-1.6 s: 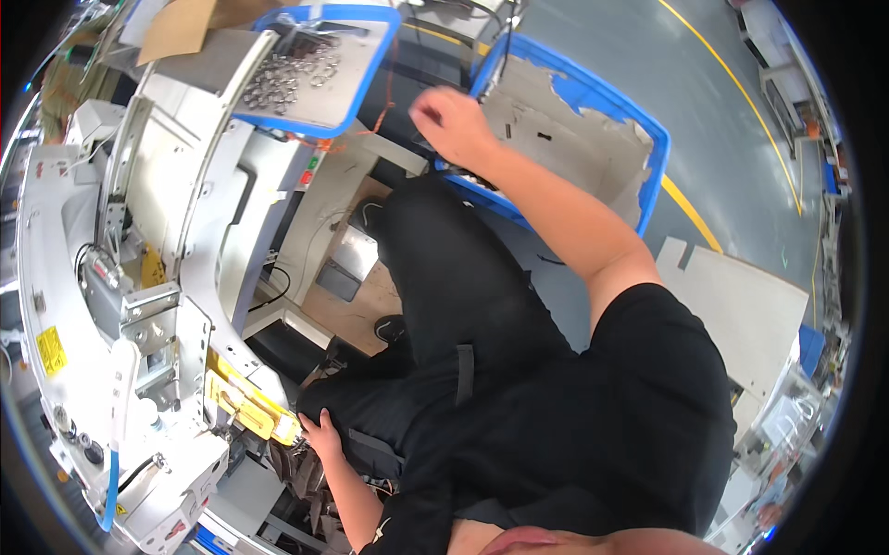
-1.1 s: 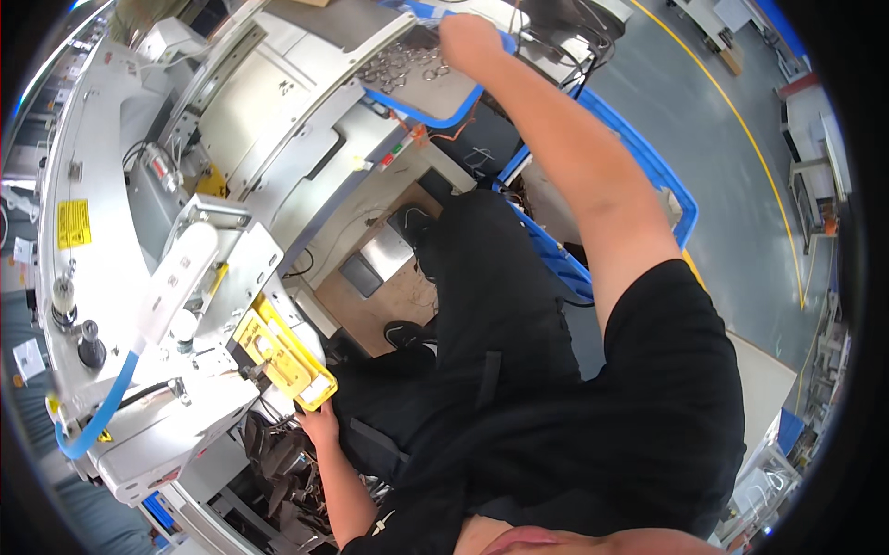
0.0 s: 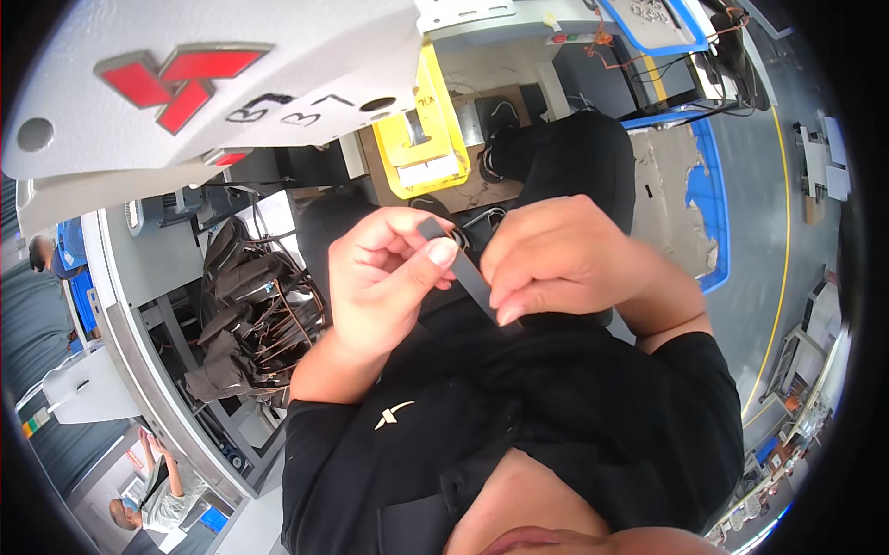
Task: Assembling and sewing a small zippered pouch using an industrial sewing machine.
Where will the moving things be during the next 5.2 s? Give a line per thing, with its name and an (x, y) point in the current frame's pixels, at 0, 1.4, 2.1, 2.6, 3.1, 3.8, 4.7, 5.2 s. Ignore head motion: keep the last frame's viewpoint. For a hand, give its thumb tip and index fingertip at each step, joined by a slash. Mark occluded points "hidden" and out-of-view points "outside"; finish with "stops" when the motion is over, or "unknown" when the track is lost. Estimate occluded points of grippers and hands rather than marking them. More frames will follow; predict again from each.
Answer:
short black strap: (469, 276) (468, 263) (477, 267) (481, 243) (431, 137) (417, 131) (412, 95) (404, 74)
left hand: (440, 243)/(442, 229) (454, 282)/(448, 254) (459, 296)/(463, 270) (487, 296)/(464, 251) (447, 211)/(422, 170) (405, 191)/(431, 139) (416, 187)/(415, 132) (418, 175)/(414, 127)
right hand: (505, 318)/(497, 302) (471, 306)/(495, 286) (480, 317)/(503, 298) (489, 278)/(477, 263) (429, 103)/(457, 90) (411, 94)/(412, 78) outside/(632, 6) (631, 8)/(644, 15)

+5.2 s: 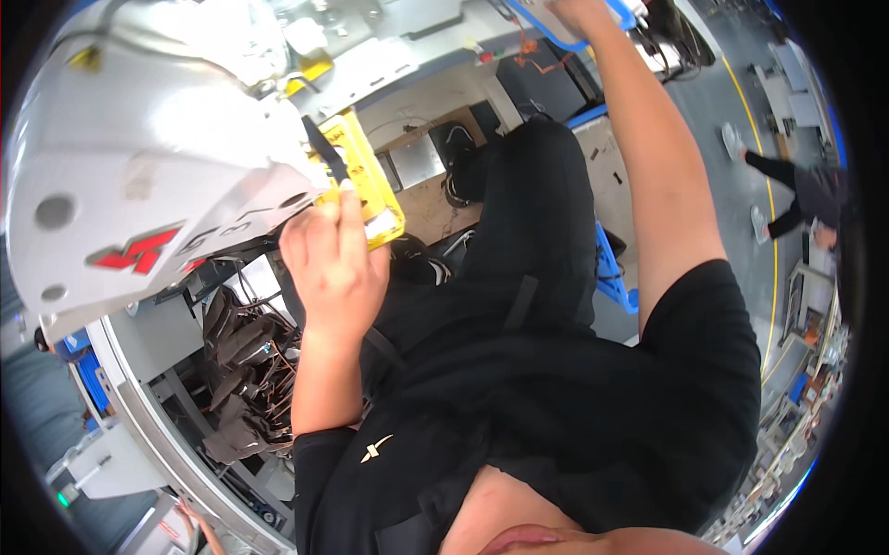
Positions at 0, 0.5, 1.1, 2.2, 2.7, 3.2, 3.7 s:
small metal D-ring: hidden (341, 114) (297, 132) (337, 166) stops
left hand: (367, 231)/(351, 190) (355, 229)/(343, 195) (351, 230)/(340, 188) (379, 240)/(352, 204) (331, 258)/(311, 234) (377, 245)/(367, 233) (398, 255)/(389, 241)
right hand: (550, 4)/(565, 7) (347, 117)/(364, 108) (295, 144)/(288, 115) outside/(566, 0) (595, 166)/(599, 173) (551, 156)/(552, 144) (555, 171)/(558, 168)

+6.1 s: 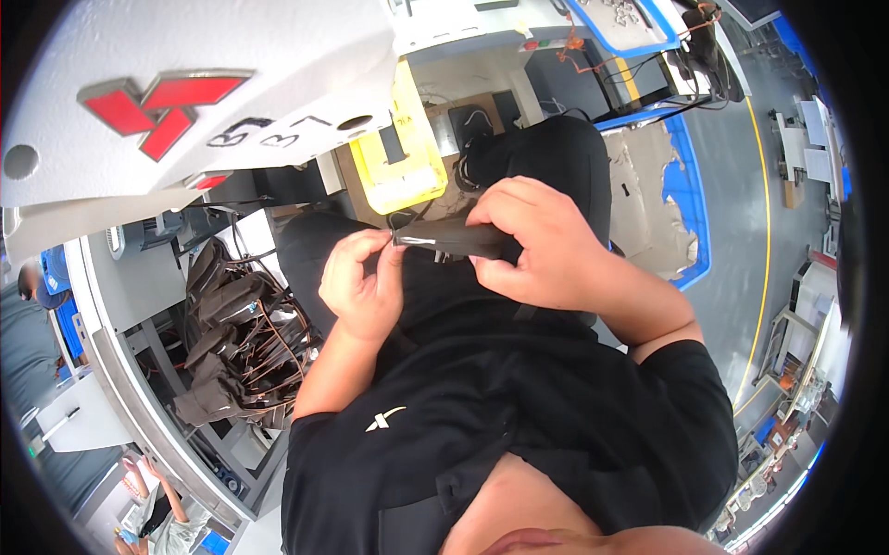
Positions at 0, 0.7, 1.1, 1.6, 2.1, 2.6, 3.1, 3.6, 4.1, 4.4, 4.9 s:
dark brown zippered pouch: (456, 239) (448, 234) (446, 233) (450, 244) (453, 237) (492, 267) (503, 289) (493, 275) (488, 262) (429, 230) (428, 225)
left hand: (398, 238)/(383, 239) (426, 250)/(407, 245) (418, 246)/(442, 226) (434, 264)/(455, 211) (436, 260)/(464, 209) (461, 314)/(502, 268) (454, 345)/(488, 302) (494, 312)/(500, 270) (471, 301)/(464, 276) (399, 241)/(367, 215) (400, 226)/(377, 202)
right hand: (490, 253)/(485, 227) (478, 247)/(484, 220) (498, 246)/(469, 204) (488, 248)/(489, 177) (494, 234)/(492, 196) (481, 260)/(478, 228) (432, 308)/(459, 274) (423, 267)/(439, 242) (467, 270)/(491, 229) (445, 196)/(484, 178) (441, 193)/(467, 179)

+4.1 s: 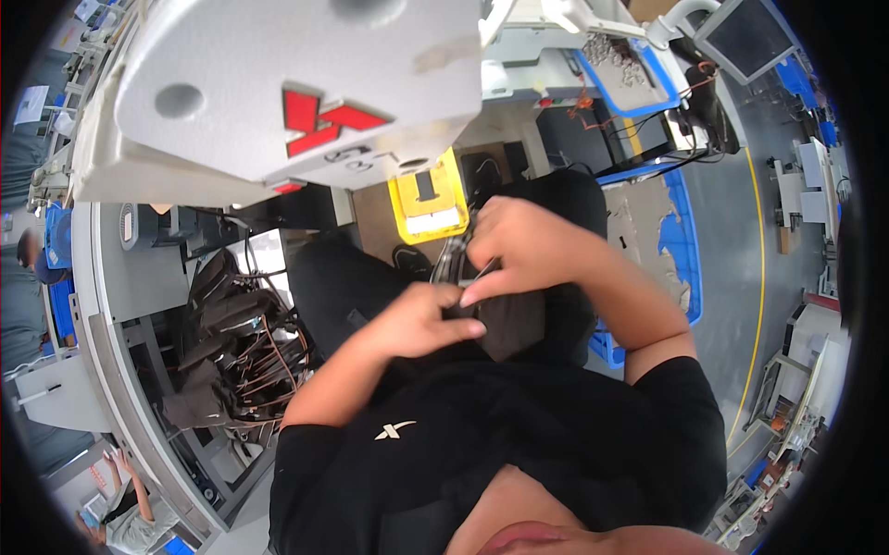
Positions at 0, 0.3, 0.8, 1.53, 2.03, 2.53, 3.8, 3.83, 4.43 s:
dark brown zippered pouch: (493, 298) (444, 264) (444, 259) (431, 224) (425, 239) hidden (411, 254) stops
left hand: (474, 334)/(469, 311) (416, 271)/(390, 245) (420, 258)/(400, 233) (348, 181)/(359, 170) (359, 162)/(363, 161) (338, 200)/(340, 209) (344, 204)/(356, 191) (345, 203)/(357, 190) (344, 192)/(357, 180)
right hand: (475, 303)/(499, 268) (462, 234)/(498, 221) (459, 231)/(483, 221) (448, 156)/(474, 168) (434, 168)/(458, 179) (430, 180)/(452, 186) stops

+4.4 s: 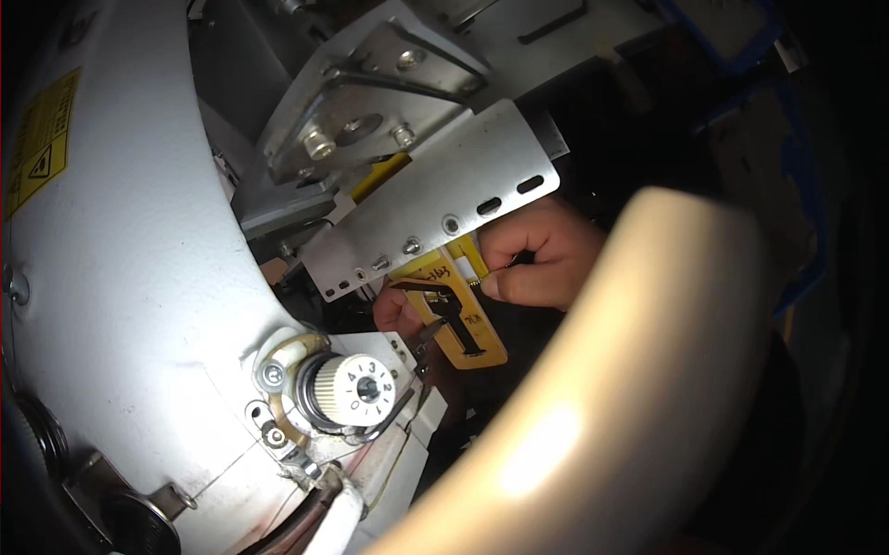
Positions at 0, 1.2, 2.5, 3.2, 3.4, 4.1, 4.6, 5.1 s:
dark brown zippered pouch: (479, 375) hidden hidden (503, 324) (503, 326) (519, 313) (511, 329) (516, 321)
left hand: (401, 301)/(413, 271) (460, 378)/(470, 362) (501, 385)/(503, 379) (506, 359)/(484, 366) (505, 357)/(488, 362) (468, 250)/(449, 220) (454, 265)/(449, 244) (472, 268)/(458, 237)
right hand: (487, 289)/(511, 285) (537, 394)/(597, 344) (479, 285)/(510, 275) (541, 386)/(541, 350) (553, 355)/(548, 355) (570, 342)/(569, 319) (538, 334)/(536, 313) (523, 286)/(520, 266)

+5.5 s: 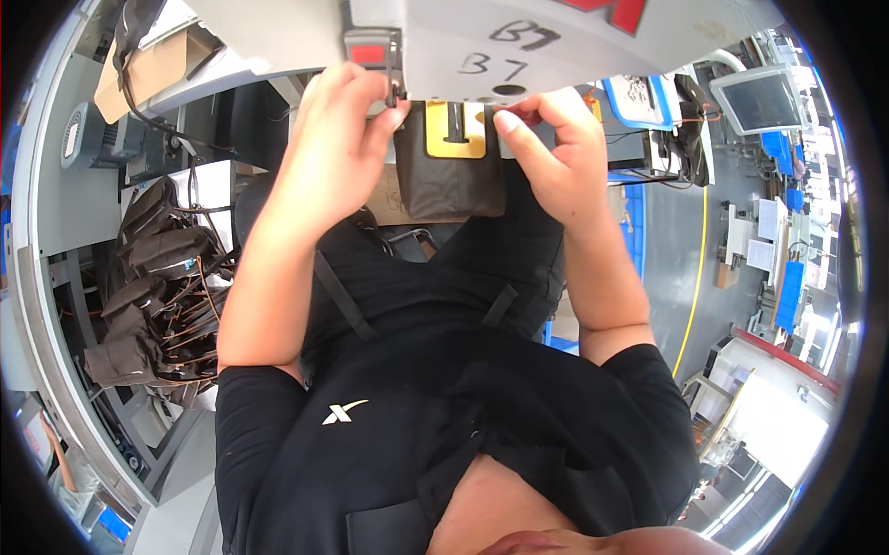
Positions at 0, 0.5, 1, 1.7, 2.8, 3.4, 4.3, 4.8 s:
dark brown zippered pouch: (451, 166) (455, 167) (524, 183) (580, 120) (595, 127) (589, 123) (358, 129) (521, 191)
left hand: (393, 113)/(390, 95) (371, 126)/(398, 127) (367, 266)/(422, 191) (413, 161)/(419, 149) (390, 162)/(407, 139) (432, 157)/(436, 139) (385, 130)/(390, 121) (317, 292)/(364, 175)
right hand: (505, 123)/(506, 111) (494, 122)/(456, 126) (621, 210)/(578, 172) (475, 177)/(492, 159) (527, 147)/(523, 121) (518, 154)/(511, 131) (507, 148)/(497, 123) (638, 193)/(609, 146)

